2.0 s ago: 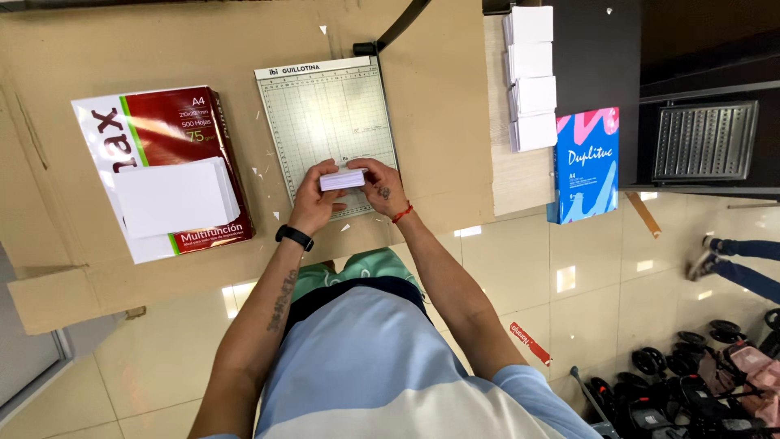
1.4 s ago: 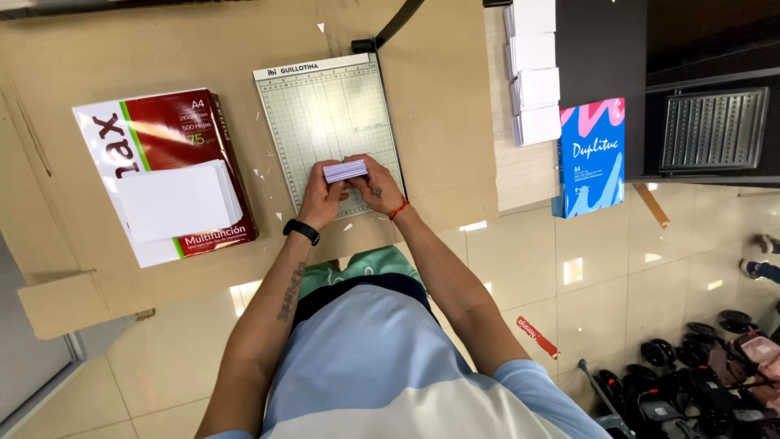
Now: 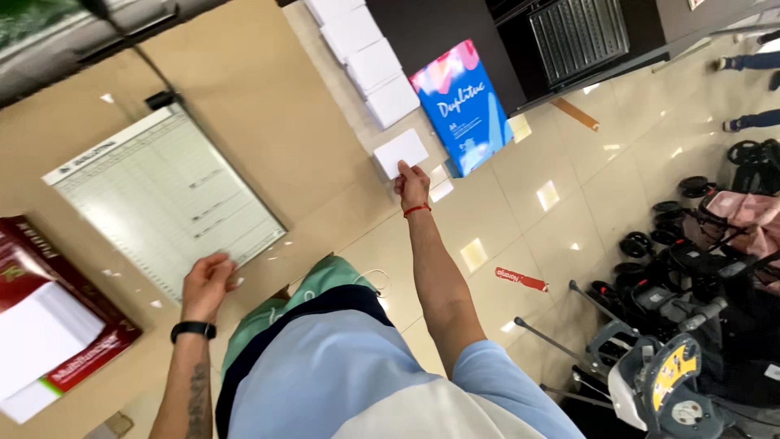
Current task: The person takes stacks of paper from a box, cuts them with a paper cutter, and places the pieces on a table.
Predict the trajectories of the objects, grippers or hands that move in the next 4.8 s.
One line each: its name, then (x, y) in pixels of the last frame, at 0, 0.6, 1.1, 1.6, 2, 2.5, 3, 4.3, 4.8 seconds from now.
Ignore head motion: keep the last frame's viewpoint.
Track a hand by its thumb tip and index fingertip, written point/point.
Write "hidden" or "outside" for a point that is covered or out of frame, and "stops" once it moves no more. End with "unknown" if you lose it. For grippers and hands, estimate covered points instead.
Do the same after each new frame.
thick stack of small white cards: (400, 152) (412, 136) stops
left hand: (231, 261)/(226, 254) (282, 256)/(274, 252) (292, 248)/(282, 244) (295, 259)/(288, 252) (245, 304)/(242, 289) (123, 397)/(125, 383) (58, 412)/(22, 411) (42, 371)/(27, 367) (36, 372)/(22, 366)
right hand: (399, 160)/(400, 167) (419, 141)/(428, 146) (412, 146)/(421, 150) (349, 176)/(343, 177) (193, 277)/(193, 279) (91, 351)/(53, 343) (97, 343)/(58, 331) (72, 366)/(38, 331) (60, 372)/(37, 334)

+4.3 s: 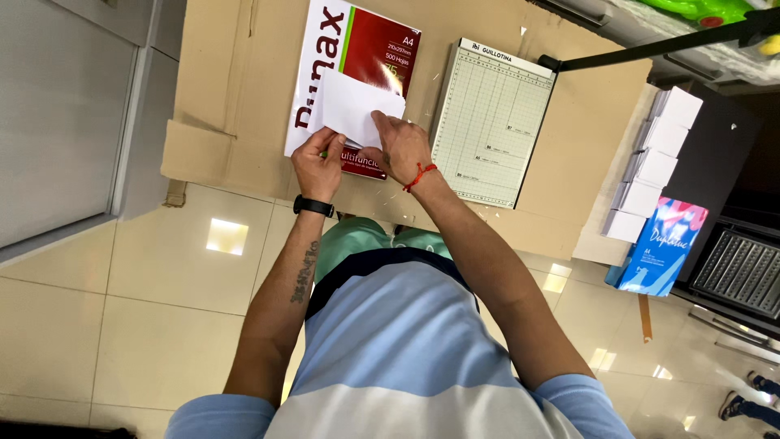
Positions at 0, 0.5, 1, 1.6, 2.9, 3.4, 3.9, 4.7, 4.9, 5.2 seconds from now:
left hand: (339, 136)/(335, 125) (339, 133)/(338, 122) (344, 133)/(345, 123) (344, 135)/(346, 125) (352, 137)/(346, 122) (340, 132)/(343, 121) (341, 129)/(342, 121) (323, 121)/(331, 119) (314, 120)/(324, 118) (316, 122)/(325, 121)
right hand: (361, 153)/(372, 114) (358, 150)/(373, 115) (354, 140)/(371, 116) (363, 130)/(371, 117) (354, 125)/(372, 116) (352, 128)/(372, 113) (352, 137)/(371, 115) (355, 124)/(367, 110) (344, 126)/(363, 106) (338, 132)/(363, 108)

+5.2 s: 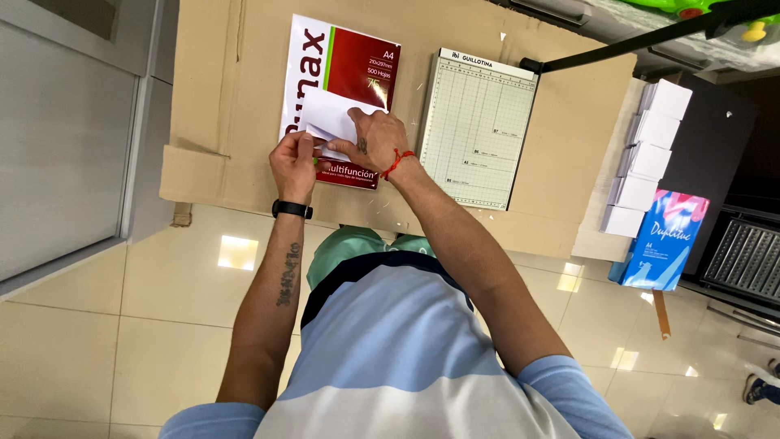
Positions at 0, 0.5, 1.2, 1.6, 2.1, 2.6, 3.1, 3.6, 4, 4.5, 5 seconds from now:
thin batch of white sheets: (336, 118) (336, 121) (335, 123) (336, 124) (336, 122) (334, 122) (333, 122) (338, 124) (365, 136) (447, 169) (478, 179)
left hand: (307, 136)/(316, 135) (307, 139)/(315, 139) (305, 136)/(298, 127) (304, 140)/(309, 142) (310, 137)/(314, 140) (308, 133)/(312, 139) (302, 137)/(295, 132) (312, 128)/(304, 125) (328, 145)/(333, 142) (413, 164)/(416, 159) (455, 175)/(465, 168)
right hand: (327, 144)/(351, 120) (328, 141)/(351, 120) (329, 135)/(354, 127) (330, 138)/(355, 128) (328, 152)/(354, 125) (332, 152)/(352, 126) (339, 140)/(352, 129) (329, 158)/(354, 137) (394, 151)/(407, 129) (469, 184)/(470, 176) (495, 189)/(497, 177)

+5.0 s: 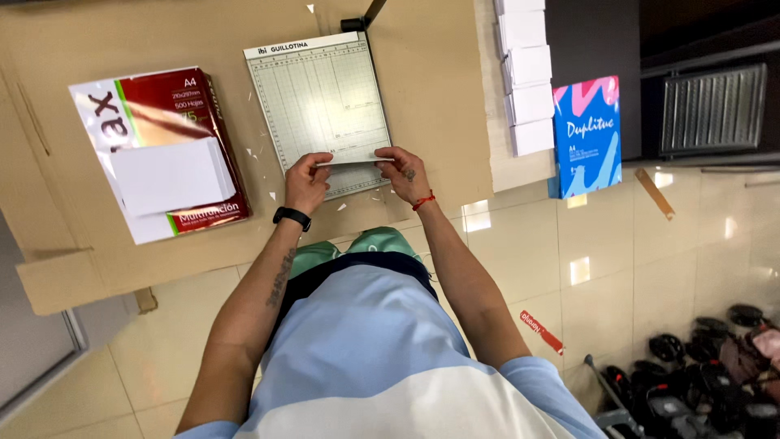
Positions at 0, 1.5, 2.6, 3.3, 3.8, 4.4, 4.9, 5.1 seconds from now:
thin batch of white sheets: (353, 161) (367, 100) (370, 91) (370, 84) (378, 77) (380, 83) (365, 89) (363, 86)
black paper cutter lever: (375, 10) (375, 10) (375, 10) (375, 10) outside (398, 107) (387, 122) (389, 117)
left hand: (326, 168)/(332, 157) (345, 105)/(333, 84) (367, 100)/(365, 77) (370, 100)/(367, 77) (377, 90)/(374, 65) (377, 100)/(374, 76) stops
right hand: (378, 163)/(374, 150) (388, 105)/(390, 109) (389, 97)/(388, 104) (421, 119)/(417, 136) outside (419, 188)/(426, 197) (404, 192)/(404, 216) (408, 188)/(409, 214)

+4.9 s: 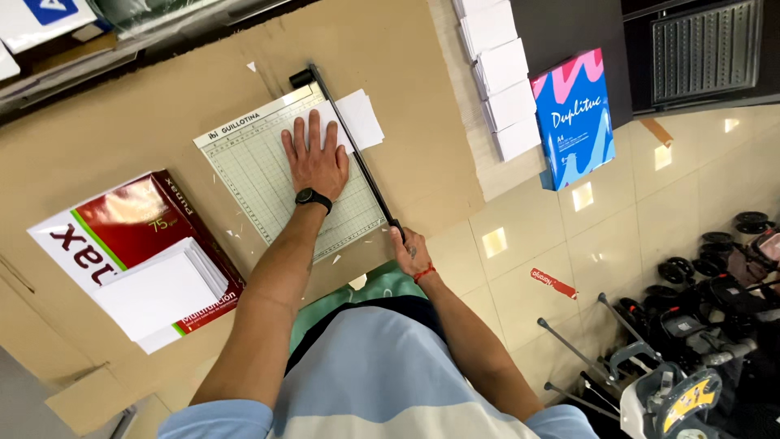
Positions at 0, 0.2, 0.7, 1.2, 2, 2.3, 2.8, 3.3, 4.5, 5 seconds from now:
thin batch of white sheets: (327, 130) (324, 128) (319, 129) (320, 127) (344, 128) (364, 117) (357, 131) stops
thin batch of white sheets: hidden hidden hidden hidden hidden hidden hidden (151, 274) (149, 270) (128, 261)
black paper cutter lever: (358, 156) (359, 159) (369, 100) (342, 13) stops
left hand: (341, 142)/(332, 119) (343, 142)/(334, 118) (338, 140)/(329, 117) (338, 134)/(330, 109) (353, 158)/(339, 130) (366, 193)/(342, 168) (331, 260)/(313, 242) (263, 304)/(254, 292) (188, 326)/(181, 318) (198, 329)/(195, 320)
right hand: (391, 225)/(397, 246) (394, 230)/(402, 251) (371, 203)/(392, 96) (367, 112)/(360, 97) (361, 134)/(362, 143) (384, 128)/(390, 151) (305, 244)/(321, 238) (209, 286)/(177, 269) (197, 289)/(160, 259) (171, 252)/(157, 250)

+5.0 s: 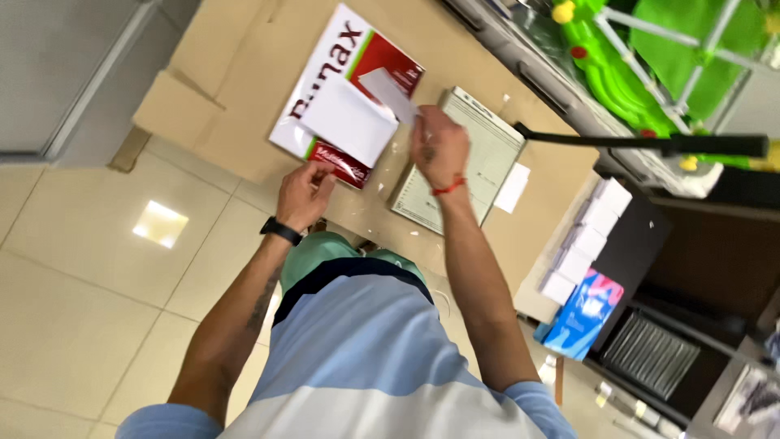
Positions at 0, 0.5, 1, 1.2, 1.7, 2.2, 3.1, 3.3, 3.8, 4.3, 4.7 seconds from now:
thin batch of white sheets: (390, 96) (454, 180) (445, 212) (458, 220) (473, 208) (481, 204) (453, 227) (487, 191) (495, 171) stops
left hand: (332, 175)/(332, 168) (374, 213)/(377, 207) (424, 199)/(424, 193) (439, 206)/(443, 202) (459, 207)/(469, 201) (467, 202)/(468, 196) (454, 209)/(447, 202) (471, 193)/(470, 177) (479, 179)/(491, 162) stops
right hand: (415, 122)/(412, 112) (469, 195)/(469, 188) (471, 241)/(473, 221) (480, 249)/(494, 224) (484, 216)/(486, 209) (490, 215)/(488, 218) (473, 227)/(473, 227) (497, 204)/(497, 204) (505, 185)/(501, 186) stops

